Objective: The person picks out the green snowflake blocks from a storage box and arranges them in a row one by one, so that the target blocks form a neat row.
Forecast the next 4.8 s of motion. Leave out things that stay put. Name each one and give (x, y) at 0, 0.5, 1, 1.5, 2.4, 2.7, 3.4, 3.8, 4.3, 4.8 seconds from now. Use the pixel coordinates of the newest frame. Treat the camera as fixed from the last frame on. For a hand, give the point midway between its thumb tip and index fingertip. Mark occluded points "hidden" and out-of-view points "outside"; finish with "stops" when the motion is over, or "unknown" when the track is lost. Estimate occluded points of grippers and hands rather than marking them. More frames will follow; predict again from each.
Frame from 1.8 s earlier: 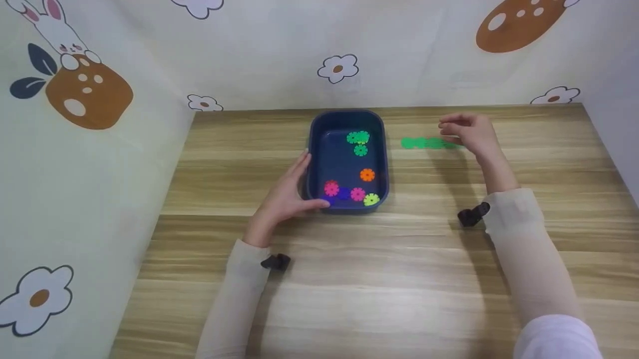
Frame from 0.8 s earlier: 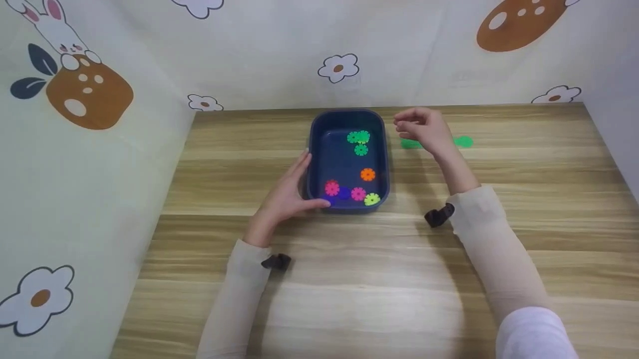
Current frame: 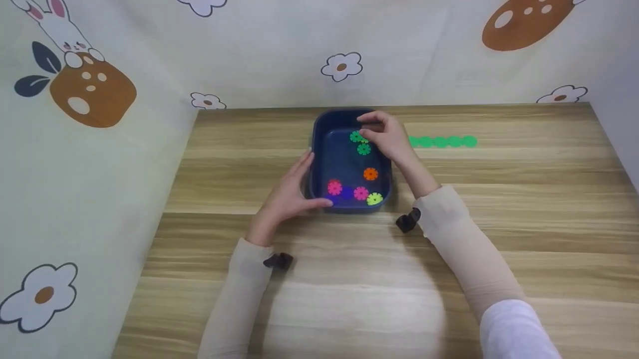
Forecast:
green snowflake block: (355, 137) (355, 137) (338, 154) (334, 160) (327, 180) (327, 182) (325, 181) (326, 170) (328, 153) (340, 142)
right hand: (356, 128) (343, 134) (333, 151) (329, 160) (322, 183) (322, 186) (321, 178) (322, 166) (326, 150) (339, 139)

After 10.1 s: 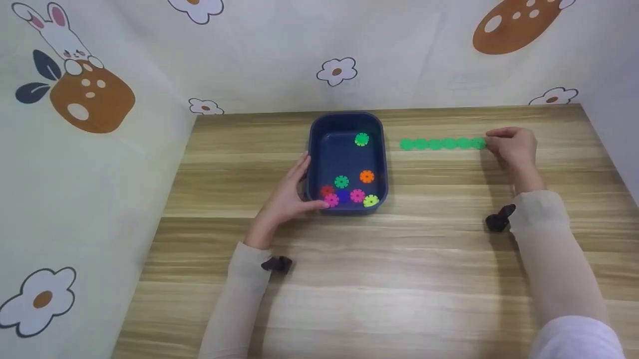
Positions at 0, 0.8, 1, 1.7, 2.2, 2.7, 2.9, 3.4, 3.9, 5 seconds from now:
right hand: (480, 140) (459, 130) (449, 130) (404, 131) (368, 140) (337, 156) (330, 164) (335, 183) (336, 187) (330, 183)

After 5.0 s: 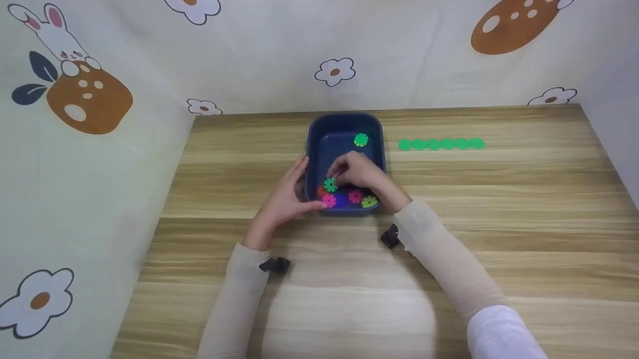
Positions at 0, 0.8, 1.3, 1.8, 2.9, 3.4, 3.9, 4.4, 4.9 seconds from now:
green snowflake block: (330, 184) (329, 167) (340, 147) (362, 133) (409, 119) (441, 119) (474, 121) (492, 129) (492, 137)
right hand: (328, 184) (328, 166) (341, 146) (364, 133) (411, 119) (441, 121) (476, 123) (492, 129) (491, 138)

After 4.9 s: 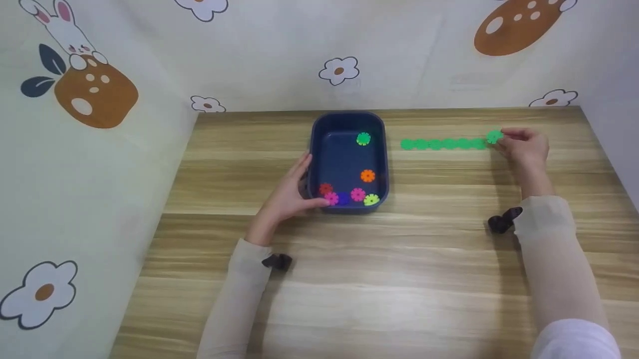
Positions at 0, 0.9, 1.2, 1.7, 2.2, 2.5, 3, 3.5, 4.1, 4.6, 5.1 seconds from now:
yellow snowflake block: (362, 143) (362, 143) (362, 143) (362, 143) (362, 143) (362, 143) (362, 143) (362, 143) (362, 143) (362, 143) (353, 154)
right hand: (493, 138) (493, 142) (494, 143) (497, 140) (488, 129) (478, 124) (453, 118) (426, 117) (393, 119) (366, 126) (350, 130)

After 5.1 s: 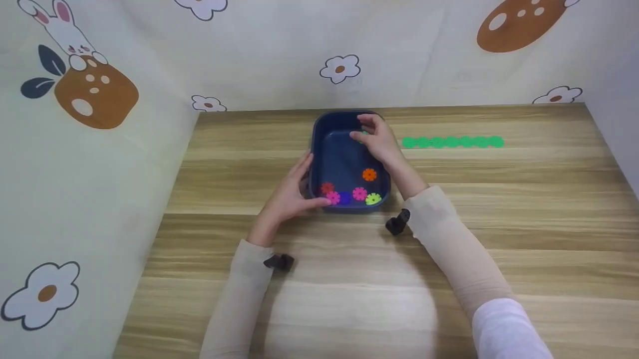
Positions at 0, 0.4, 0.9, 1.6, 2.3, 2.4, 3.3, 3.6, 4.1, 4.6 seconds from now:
green snowflake block: (362, 135) (359, 134) (344, 165) (340, 163) (331, 164) (330, 159) (425, 114) (465, 114) (505, 132) (515, 140)
yellow snowflake block: (355, 153) (348, 161) (340, 171) stops
right hand: (351, 128) (344, 135) (336, 156) (335, 168) (326, 166) (325, 162) (423, 115) (465, 115) (503, 131) (514, 140)

